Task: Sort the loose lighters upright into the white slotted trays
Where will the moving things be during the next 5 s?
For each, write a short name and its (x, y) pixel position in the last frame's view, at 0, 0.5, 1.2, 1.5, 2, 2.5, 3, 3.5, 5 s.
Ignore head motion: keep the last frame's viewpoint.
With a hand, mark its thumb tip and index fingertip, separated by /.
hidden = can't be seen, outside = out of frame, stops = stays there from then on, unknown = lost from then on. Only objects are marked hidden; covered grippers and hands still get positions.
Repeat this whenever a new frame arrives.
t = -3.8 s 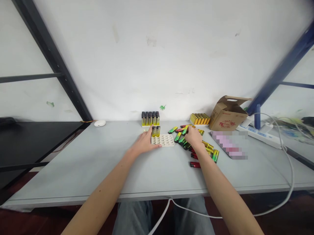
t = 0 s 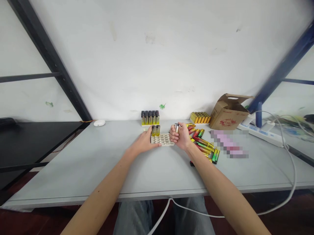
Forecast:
gray and yellow lighter: (176, 128) (168, 129) (163, 131) stops
left hand: (161, 145)/(156, 128) (161, 143)/(155, 121) (161, 140)/(159, 124) (164, 140)/(163, 126) (161, 138)/(161, 126) (162, 139)/(161, 126) (161, 137)/(161, 126) (161, 140)/(160, 125) (157, 139)/(152, 130)
right hand: (177, 122)/(177, 131) (167, 125)/(166, 124) (165, 129)/(163, 127) (166, 130)/(162, 126) (163, 136)/(163, 126) (166, 138)/(161, 128) (165, 131)/(161, 129) (192, 125)/(189, 126) (189, 131)/(188, 127)

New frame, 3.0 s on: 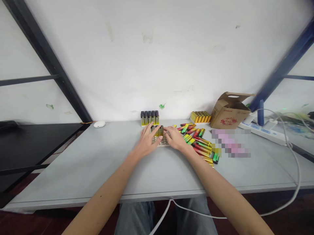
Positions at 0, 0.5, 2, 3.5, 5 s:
green and yellow lighter: (185, 129) (185, 129) (184, 129) (176, 121) (174, 128)
left hand: (161, 137)/(161, 126) (161, 140)/(160, 125) (156, 139)/(152, 130) (155, 139)/(151, 136) (155, 139)/(151, 136)
right hand: (165, 132)/(161, 129) (191, 125)/(189, 125) (189, 131)/(188, 127) (173, 119)/(171, 118) (172, 121)/(174, 130)

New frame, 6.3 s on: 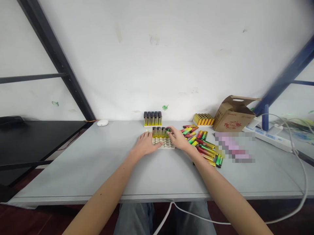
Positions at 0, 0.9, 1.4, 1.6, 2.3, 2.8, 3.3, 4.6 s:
green and yellow lighter: hidden (174, 138) (178, 126) (172, 128) (172, 132) (171, 134) (174, 132) (176, 129)
right hand: (167, 133)/(165, 131) (178, 139)/(169, 137) (175, 128)/(176, 126) (167, 131)/(173, 130) (170, 125)/(169, 129) (170, 126)/(166, 131) (171, 126)/(172, 134) (175, 123)/(173, 125)

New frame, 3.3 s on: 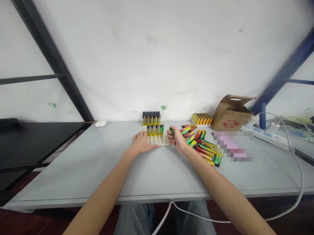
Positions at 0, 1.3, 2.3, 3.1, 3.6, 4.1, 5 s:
green and yellow lighter: (180, 146) (180, 146) (180, 146) (180, 146) (176, 141) (172, 129) (173, 129)
right hand: (169, 126)/(171, 134) (173, 123)/(172, 125) (169, 128)/(167, 127) (179, 136)/(175, 129) (179, 144)/(174, 143) (172, 132)/(173, 131) (177, 121)/(174, 131)

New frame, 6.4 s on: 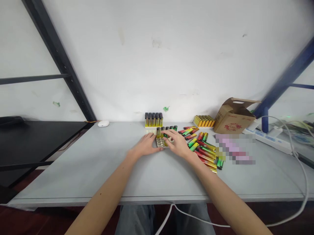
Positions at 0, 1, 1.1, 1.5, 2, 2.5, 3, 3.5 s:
green and yellow lighter: (188, 131) (188, 131) (188, 131) (184, 133) (181, 135) (178, 134) (184, 129) (179, 131)
right hand: (166, 138)/(161, 134) (165, 137)/(158, 129) (164, 138)/(157, 129) (187, 130)/(183, 123) (183, 138)/(180, 133) (178, 135)/(178, 133) (184, 121)/(181, 129) (179, 125)/(180, 133)

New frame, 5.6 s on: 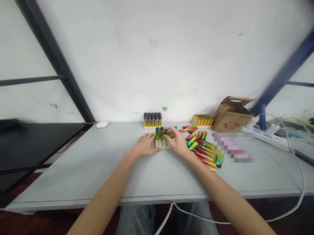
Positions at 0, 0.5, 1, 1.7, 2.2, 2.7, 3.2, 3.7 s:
green and yellow lighter: (191, 136) (191, 136) (191, 136) (191, 136) (185, 135) (184, 124) (179, 131) (177, 131)
right hand: (165, 135)/(165, 130) (166, 135)/(162, 130) (165, 138)/(161, 128) (192, 142)/(183, 139) (182, 138)/(180, 137) (180, 124)/(181, 121) (175, 125)/(177, 129) (174, 126)/(176, 134)

